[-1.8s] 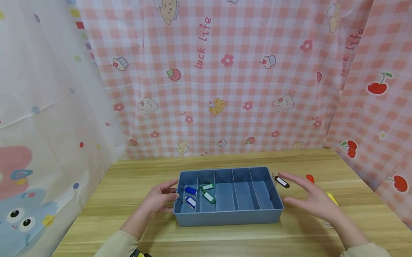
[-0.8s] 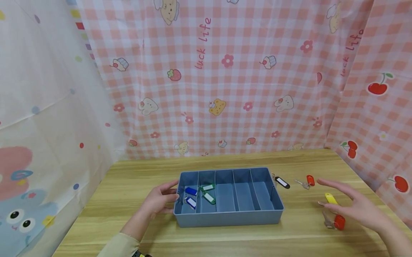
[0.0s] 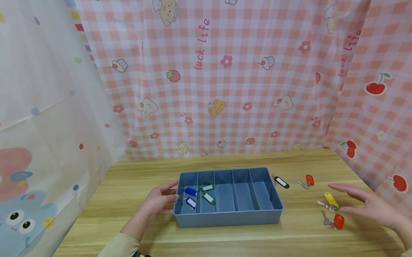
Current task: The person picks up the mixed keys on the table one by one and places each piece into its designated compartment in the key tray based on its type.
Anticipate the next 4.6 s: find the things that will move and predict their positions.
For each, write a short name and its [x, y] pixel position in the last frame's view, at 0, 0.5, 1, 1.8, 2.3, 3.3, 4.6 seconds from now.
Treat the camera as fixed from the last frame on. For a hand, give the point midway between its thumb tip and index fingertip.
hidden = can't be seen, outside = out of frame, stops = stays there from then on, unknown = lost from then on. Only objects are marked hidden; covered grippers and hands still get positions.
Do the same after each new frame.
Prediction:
key with red tag: [334, 222] [334, 222] [334, 222] [334, 222] [332, 222] [334, 220] [308, 204]
right hand: [327, 193] [328, 204] [327, 214] [325, 219] [324, 220] [328, 210] [303, 191]

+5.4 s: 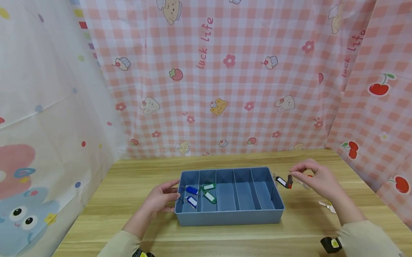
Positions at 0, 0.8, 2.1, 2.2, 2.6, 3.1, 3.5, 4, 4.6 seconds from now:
key with red tag: [290, 181] [262, 175] [232, 176] [231, 177] [230, 179] [228, 190] stops
right hand: [286, 171] [258, 163] [228, 165] [227, 166] [226, 167] [225, 167] [226, 169] [233, 172] [249, 174]

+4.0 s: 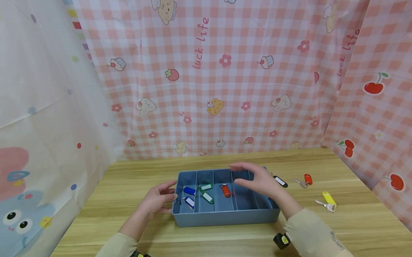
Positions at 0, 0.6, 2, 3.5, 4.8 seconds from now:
right hand: [230, 172] [246, 174] [288, 176] [302, 176] [301, 181]

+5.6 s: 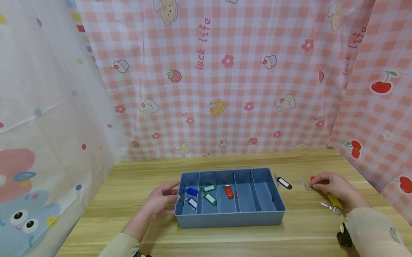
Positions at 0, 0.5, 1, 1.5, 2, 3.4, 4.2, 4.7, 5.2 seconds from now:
key with red tag: [310, 183] [308, 186] [305, 186] [301, 183] [293, 176] [250, 176] [231, 183] [227, 189] [228, 192]
right hand: [305, 184] [305, 182] [299, 179] [295, 174] [289, 168] [246, 166] [228, 175] [225, 180] [226, 181]

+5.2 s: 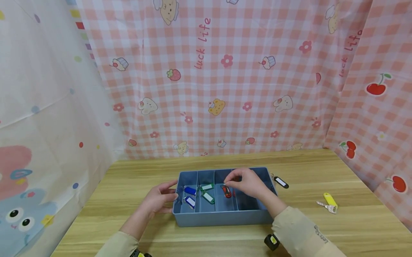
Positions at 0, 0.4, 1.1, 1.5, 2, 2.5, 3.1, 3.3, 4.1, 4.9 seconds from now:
key with red tag: [226, 191] [226, 208] stops
right hand: [224, 180] [222, 178] [225, 180] [234, 183] [250, 185] [271, 187] [300, 189] [307, 189] [326, 194] [329, 199]

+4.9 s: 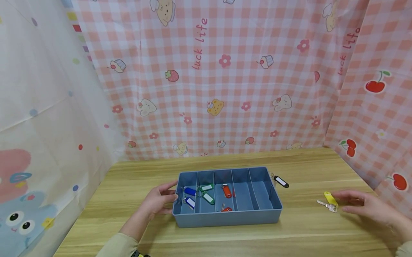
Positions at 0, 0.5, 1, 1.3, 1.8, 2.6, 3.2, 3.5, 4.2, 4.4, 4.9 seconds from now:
key with yellow tag: [330, 202] [330, 202] [330, 202] [330, 203] [329, 203] [326, 196] [315, 191] [302, 187] [276, 177] [269, 173] [254, 172]
right hand: [330, 198] [329, 200] [329, 200] [328, 201] [330, 202] [325, 193] [310, 181] [299, 178] [273, 167] [267, 164] [251, 162]

